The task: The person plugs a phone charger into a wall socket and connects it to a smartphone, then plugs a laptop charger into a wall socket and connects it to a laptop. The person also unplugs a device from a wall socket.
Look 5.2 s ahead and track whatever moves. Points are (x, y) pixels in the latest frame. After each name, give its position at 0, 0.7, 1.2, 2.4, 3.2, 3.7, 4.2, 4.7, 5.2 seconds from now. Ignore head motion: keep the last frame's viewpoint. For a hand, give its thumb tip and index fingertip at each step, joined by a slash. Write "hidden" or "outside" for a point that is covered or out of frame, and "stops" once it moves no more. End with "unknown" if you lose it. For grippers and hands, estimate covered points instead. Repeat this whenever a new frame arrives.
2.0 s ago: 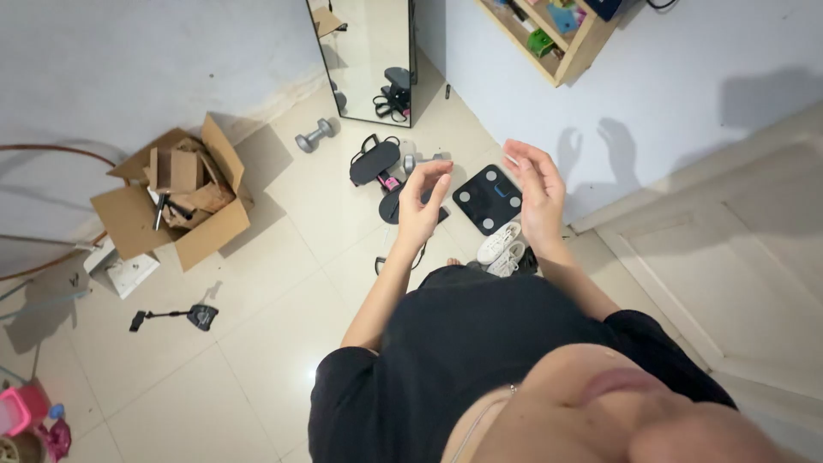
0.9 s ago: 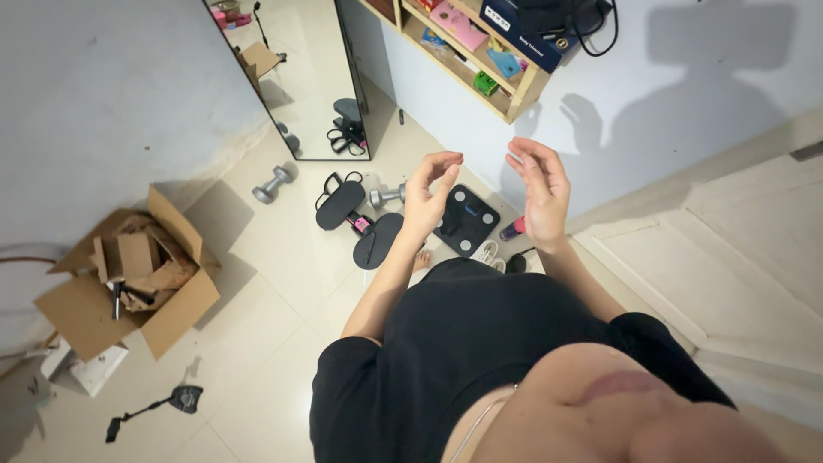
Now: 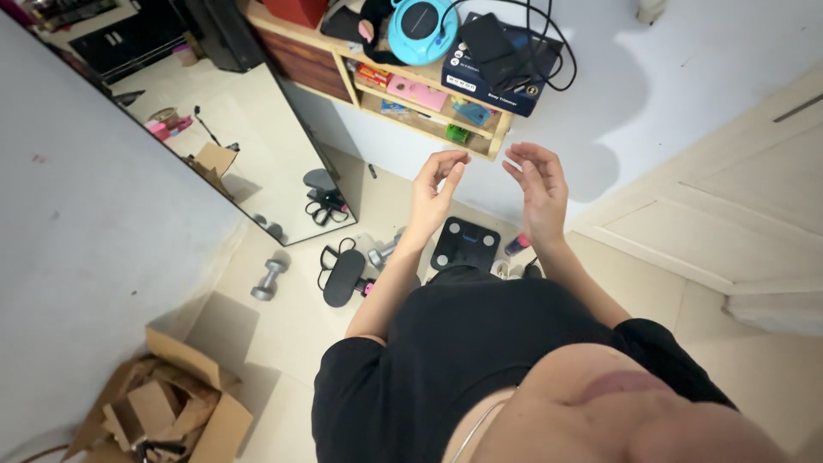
black smartphone: (495, 50) (495, 50) (495, 50) (495, 50) (490, 64) (471, 60) (451, 70) (443, 92) (439, 104)
black charging cable: (549, 15) (549, 15) (549, 15) (549, 15) (549, 15) (549, 15) (536, 4) (534, 15) (534, 12)
left hand: (460, 168)/(462, 155) (468, 138)/(471, 130) (482, 117)/(485, 110) (493, 82)/(486, 84) (499, 93)/(493, 89) (471, 67)/(468, 56) (450, 83)/(442, 64) (453, 101)/(433, 77) (447, 112)/(432, 90)
right hand: (528, 163)/(524, 149) (528, 133)/(527, 121) (532, 111)/(531, 104) (515, 89)/(517, 95) (527, 85)/(522, 84) (531, 69)/(524, 64) (542, 75)/(534, 76) (522, 96)/(520, 97) (515, 107)/(511, 109)

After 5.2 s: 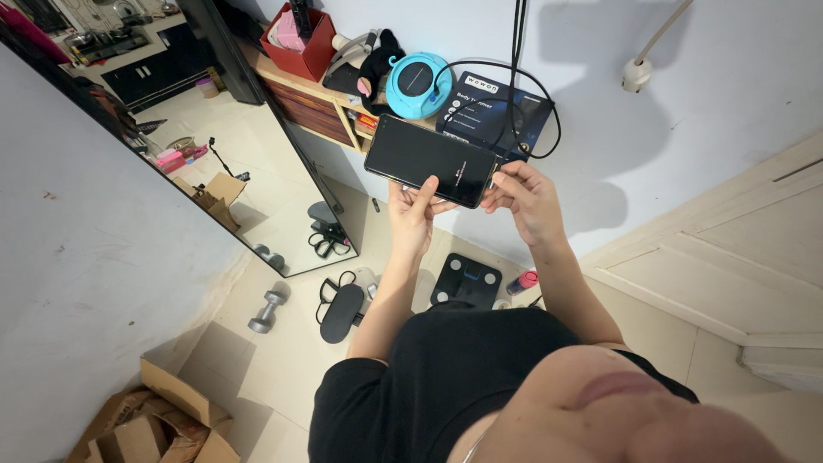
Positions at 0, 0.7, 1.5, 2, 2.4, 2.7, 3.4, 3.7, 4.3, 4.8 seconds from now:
black smartphone: (430, 161) (433, 165) (437, 164) (436, 165) (394, 152) (401, 155) (458, 126) (468, 120) (480, 125) (487, 117)
black charging cable: (514, 90) (518, 84) (519, 83) (519, 81) (517, 79) (517, 84) (541, 95) (613, 96) (534, 80) (534, 46)
left hand: (431, 179)/(417, 156) (433, 181)/(421, 160) (438, 181)/(425, 158) (437, 182)/(423, 157) (399, 173)/(381, 148) (405, 174)/(384, 147) (455, 137)/(436, 125) (466, 130)/(448, 119) (480, 131)/(464, 125) (489, 124)/(465, 116)
right hand: (499, 175)/(496, 176) (503, 178)/(496, 179) (502, 180)/(501, 186) (501, 181)/(494, 182) (514, 172)/(510, 182) (522, 163)/(508, 162) (574, 155)/(572, 152) (627, 148)/(627, 145) (554, 159)/(563, 151) (505, 160)/(527, 135)

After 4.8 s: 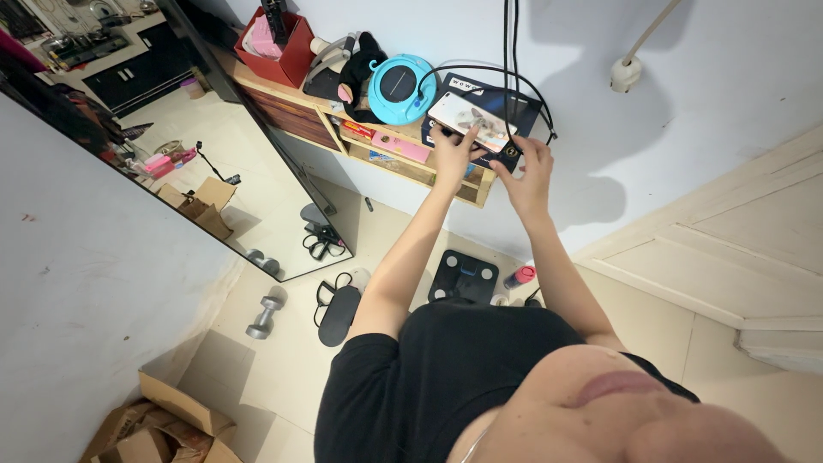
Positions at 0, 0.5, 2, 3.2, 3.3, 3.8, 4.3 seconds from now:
left hand: (474, 129)/(450, 121) (477, 131)/(437, 112) (441, 156)/(436, 145) (389, 108)/(377, 113) (389, 105)/(377, 112) stops
right hand: (492, 167)/(513, 140) (495, 154)/(512, 138) (511, 149)/(509, 136) (413, 93)/(416, 86) (410, 89)/(414, 80) (413, 74)/(412, 71) (412, 74)/(419, 63)

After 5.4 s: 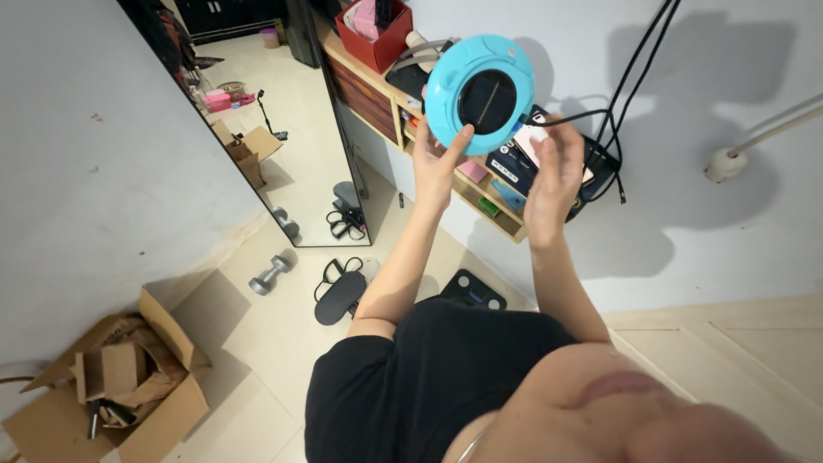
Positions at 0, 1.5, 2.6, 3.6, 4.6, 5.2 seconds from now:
round blue solar lamp: (480, 95) (467, 161) (464, 160) (465, 140) (475, 109) (481, 106)
black charging cable: (604, 113) (609, 131) (613, 156) (630, 77) (611, 101) (605, 121)
left hand: (468, 130)/(446, 106) (466, 189)/(437, 168) (466, 183)/(430, 164) (452, 157)/(429, 145) (461, 108)/(444, 115) (471, 105)/(454, 113)
right hand: (550, 141)/(554, 122) (524, 177)/(525, 167) (546, 172)/(545, 165) (546, 136)/(547, 129) (530, 91)/(534, 98) (527, 88)/(522, 92)

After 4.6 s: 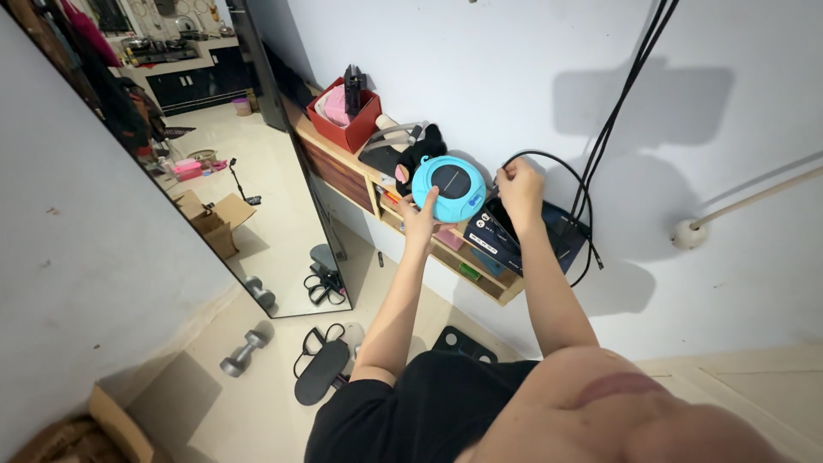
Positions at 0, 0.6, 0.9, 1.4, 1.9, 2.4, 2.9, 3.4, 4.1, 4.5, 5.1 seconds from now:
round blue solar lamp: (449, 188) (454, 182) (453, 184) (453, 184) (453, 185) (462, 202) stops
black charging cable: (575, 174) (614, 249) stops
left hand: (435, 188)/(419, 192) (444, 183)/(428, 188) (448, 189)/(430, 186) (460, 210)/(419, 187) (461, 207)/(416, 189) (472, 140)/(444, 110) (554, 76)/(523, 13) outside outside outside outside
right hand: (499, 170)/(503, 175) (496, 164)/(491, 168) (498, 169)/(492, 172) (498, 180)/(493, 176) (486, 185)/(490, 173) (550, 137)/(565, 105) (623, 65)/outside outside outside outside outside

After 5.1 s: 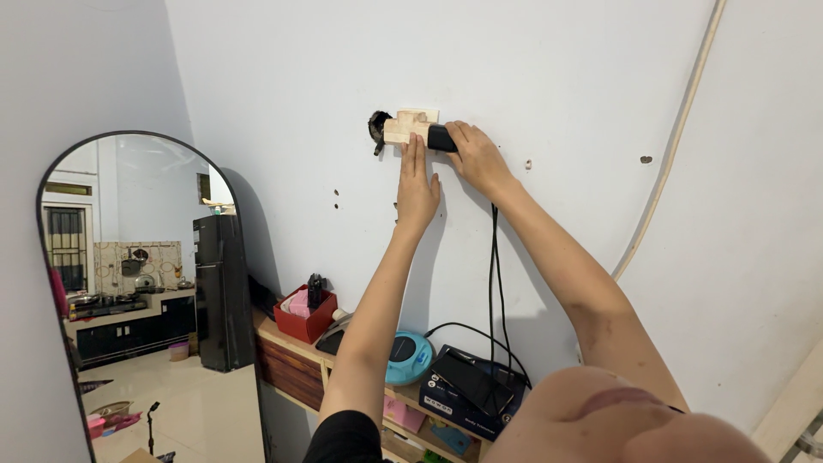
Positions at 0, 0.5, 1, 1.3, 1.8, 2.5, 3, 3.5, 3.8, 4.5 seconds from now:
black charger adapter: (442, 138) (484, 152) (488, 167) (481, 194) (461, 238) (445, 294) (433, 313) (424, 328) (425, 332) (438, 335)
black charging cable: (500, 289) (532, 295) (545, 306) (547, 326) (538, 331) (531, 369) (523, 389) (512, 427) (509, 435) (505, 440)
black charging cable: (491, 306) (512, 311) (517, 319) (515, 312) (507, 306) (498, 323) (490, 328) (467, 326) (493, 337) (497, 342)
left hand: (433, 176)/(418, 137) (447, 173)/(421, 136) (476, 196)/(458, 155) (476, 210)/(469, 177) (462, 255)/(445, 229) (446, 312)/(429, 288) (435, 331)/(419, 309) (425, 344)/(415, 319) (424, 351)/(420, 324) (435, 353)/(433, 330)
right hand: (449, 151)/(449, 124) (491, 168)/(490, 139) (495, 186)/(491, 155) (487, 208)/(480, 179) (507, 232)/(502, 217) (497, 290)/(490, 276) (491, 314)/(483, 300) (479, 336)/(472, 324) (479, 347)/(473, 337) (486, 356)/(482, 350)

